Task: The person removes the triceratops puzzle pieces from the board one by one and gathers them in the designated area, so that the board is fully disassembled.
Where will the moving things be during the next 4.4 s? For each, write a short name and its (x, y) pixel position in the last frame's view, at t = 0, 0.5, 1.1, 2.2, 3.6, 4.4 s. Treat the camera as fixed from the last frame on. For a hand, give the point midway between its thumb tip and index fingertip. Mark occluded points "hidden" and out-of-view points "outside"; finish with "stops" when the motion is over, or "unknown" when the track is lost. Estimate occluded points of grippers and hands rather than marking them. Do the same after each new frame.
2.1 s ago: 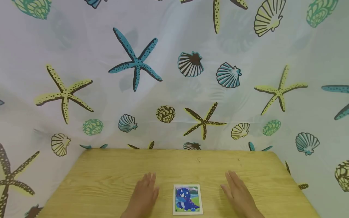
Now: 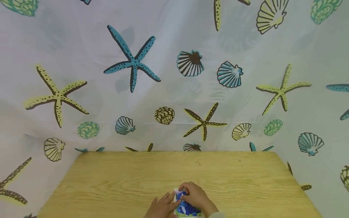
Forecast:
lavender and blue corner puzzle piece: (179, 194) (180, 193) (180, 194) (220, 195) stops
right hand: (170, 186) (171, 186) (170, 186) (206, 182) (180, 182) (172, 187)

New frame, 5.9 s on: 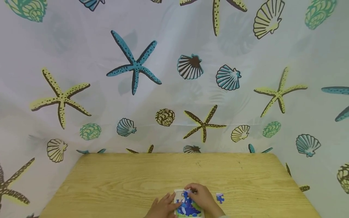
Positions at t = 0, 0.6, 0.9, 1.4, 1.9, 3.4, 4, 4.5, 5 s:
blue puzzle piece with dinosaur frill and sky: (187, 194) (219, 187) (233, 194) (233, 197) stops
green mountain corner puzzle piece: (195, 194) (195, 194) (195, 194) (195, 194) (195, 194) (195, 193) (194, 192) (221, 184) (247, 193)
right hand: (177, 183) (207, 176) (220, 182) (220, 185) (214, 181) (184, 186) (184, 181) (207, 174) (230, 181)

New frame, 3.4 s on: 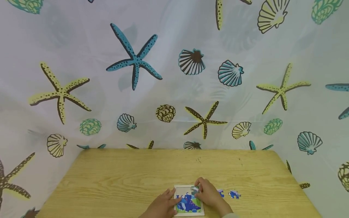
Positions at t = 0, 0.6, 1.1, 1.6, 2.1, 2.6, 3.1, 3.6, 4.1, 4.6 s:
green mountain corner puzzle piece: (195, 190) (194, 188) (221, 181) (246, 190) (250, 196) stops
right hand: (184, 182) (184, 178) (207, 170) (230, 177) (234, 184) (222, 178) (180, 182) (171, 191) stops

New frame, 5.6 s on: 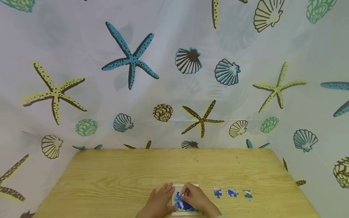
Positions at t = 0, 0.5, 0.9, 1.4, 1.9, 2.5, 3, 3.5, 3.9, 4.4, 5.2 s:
blue puzzle piece with dinosaur face: (179, 196) (193, 194) (219, 203) stops
dark blue puzzle piece with dinosaur body: (186, 198) (186, 198) (186, 198) (186, 198) (186, 198) (186, 198) (186, 198) (186, 197) (186, 196) (199, 193) (235, 204)
right hand: (172, 187) (184, 182) (207, 191) (208, 193) (207, 192) (177, 187) (174, 189) (175, 188) (175, 186) (188, 180) (221, 191)

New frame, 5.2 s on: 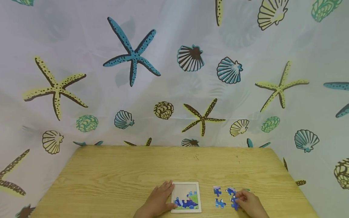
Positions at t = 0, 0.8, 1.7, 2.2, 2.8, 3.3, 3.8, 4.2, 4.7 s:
light blue and green edge puzzle piece: (193, 196) (193, 196) (193, 195) (192, 195) (192, 194) (214, 189) (246, 201) (247, 204) (247, 205)
right hand: (221, 190) (206, 182) (179, 188) (180, 188) (181, 184) (202, 179) (230, 188) (233, 192) (228, 188)

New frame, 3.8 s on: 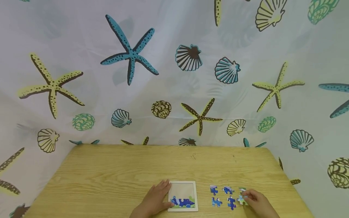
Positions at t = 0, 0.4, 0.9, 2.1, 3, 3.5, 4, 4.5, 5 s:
blue and grass-green corner puzzle piece: (174, 202) (174, 202) (174, 202) (174, 202) (175, 202) (182, 196) (221, 216) outside outside
right hand: (226, 187) (230, 191) (225, 187) (165, 193) (166, 191) (174, 182) (207, 200) (207, 206) (206, 203)

